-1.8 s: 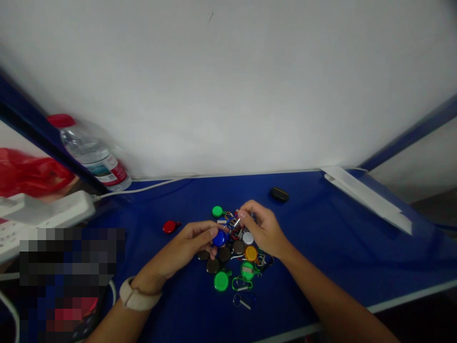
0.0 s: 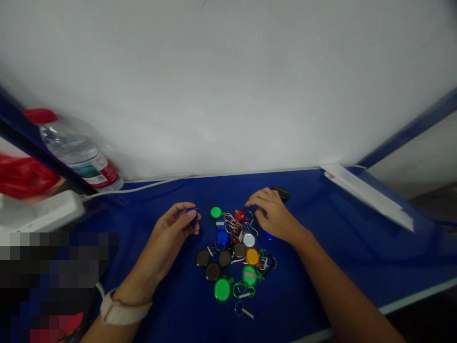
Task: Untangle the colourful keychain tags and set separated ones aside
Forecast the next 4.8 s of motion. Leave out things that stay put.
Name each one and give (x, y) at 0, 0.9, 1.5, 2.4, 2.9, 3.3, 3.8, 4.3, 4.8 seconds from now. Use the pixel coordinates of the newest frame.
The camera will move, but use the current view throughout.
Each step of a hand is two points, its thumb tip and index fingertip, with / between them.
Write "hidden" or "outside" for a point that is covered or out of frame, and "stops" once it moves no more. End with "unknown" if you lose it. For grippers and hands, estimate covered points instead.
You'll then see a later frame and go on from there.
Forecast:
blue round reel keychain: (191, 215) (198, 226) (205, 230) (209, 231) stops
left hand: (199, 212)/(195, 208) (208, 225)/(208, 218) (214, 240)/(215, 221) (217, 241)/(216, 223) (218, 240)/(215, 221) (218, 240)/(216, 220) stops
right hand: (258, 209)/(246, 209) (250, 213)/(252, 217) (250, 206)/(250, 206) (229, 232)/(230, 234) (230, 230)/(231, 234) (229, 232)/(229, 238) (228, 234)/(227, 240) (229, 233)/(227, 239) (227, 238)/(229, 245)

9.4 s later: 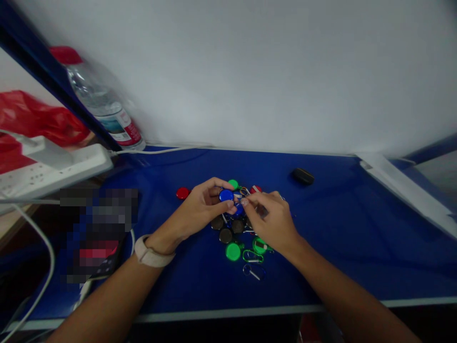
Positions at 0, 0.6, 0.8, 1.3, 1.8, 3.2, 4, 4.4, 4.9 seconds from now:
blue round reel keychain: (226, 195) (229, 197) (229, 198) (228, 196) (227, 196) (194, 172) (191, 167) stops
red round reel keychain: (182, 193) (182, 193) (182, 193) (182, 193) (182, 193) (182, 193) (200, 202) (209, 206) (212, 209)
left hand: (241, 205)/(233, 190) (239, 207)/(235, 193) (241, 207)/(235, 194) (242, 207)/(234, 191) (241, 205)/(234, 192) (191, 179)/(198, 161) unknown
right hand: (245, 200)/(246, 211) (246, 201)/(246, 210) (244, 202)/(246, 217) (249, 200)/(247, 207) (246, 201)/(247, 214) (251, 197)/(253, 210) (244, 205)/(242, 209) (240, 214)/(235, 215) (240, 210)/(237, 211)

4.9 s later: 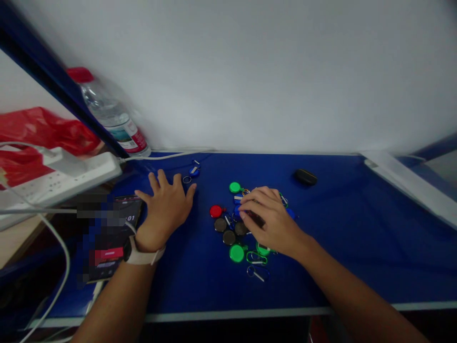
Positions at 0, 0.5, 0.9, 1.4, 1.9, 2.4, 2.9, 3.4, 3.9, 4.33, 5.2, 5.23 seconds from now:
left hand: (192, 185)/(180, 177) (181, 180)/(166, 176) (191, 185)/(176, 177) (190, 185)/(175, 178) (189, 186)/(175, 179) (191, 187)/(176, 179) (191, 187)/(176, 179) (192, 190)/(176, 180) (185, 237)/(167, 218) (180, 239)/(161, 222) (181, 248)/(164, 230) (181, 248)/(164, 230)

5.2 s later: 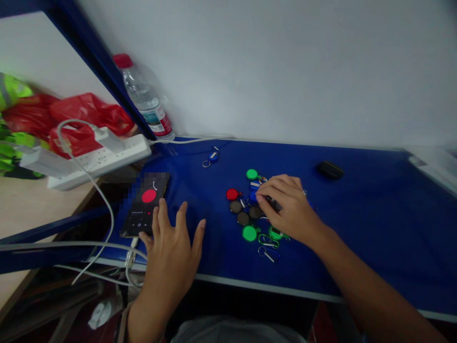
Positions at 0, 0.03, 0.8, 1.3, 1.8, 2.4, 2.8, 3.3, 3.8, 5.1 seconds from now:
left hand: (199, 221)/(185, 205) (199, 221)/(185, 205) (198, 214)/(184, 198) (191, 201)/(173, 186) (190, 196)/(172, 182) (252, 186)/(253, 187) (265, 146)/(266, 150) (244, 171)/(242, 174) (237, 178)/(233, 185) (243, 180)/(235, 186)
right hand: (260, 195)/(258, 199) (260, 195)/(258, 199) (260, 195)/(258, 199) (260, 195)/(258, 199) (260, 195)/(258, 199) (261, 194)/(259, 198) (263, 191)/(261, 194) (274, 180)/(271, 183) (289, 186)/(272, 183) (294, 160)/(283, 169)

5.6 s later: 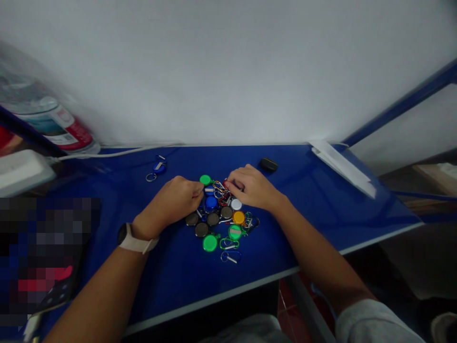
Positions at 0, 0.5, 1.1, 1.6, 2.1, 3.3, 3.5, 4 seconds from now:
black round reel keychain: (226, 212) (226, 212) (222, 202) (218, 193) (214, 187) (207, 183) (205, 177) (208, 183)
left hand: (198, 192)/(191, 203) (217, 208)/(212, 210) (211, 203)/(209, 206) (218, 203)/(215, 189) (221, 198)/(216, 185) (212, 187)/(215, 173) (208, 182)/(213, 167) (209, 185)/(214, 180)
right hand: (227, 183)/(230, 188) (228, 214)/(229, 209) (228, 215)/(228, 209) (223, 193)/(225, 191) (220, 191)/(218, 189) (223, 182)/(221, 183) (227, 180)/(227, 183) (219, 196)/(217, 194)

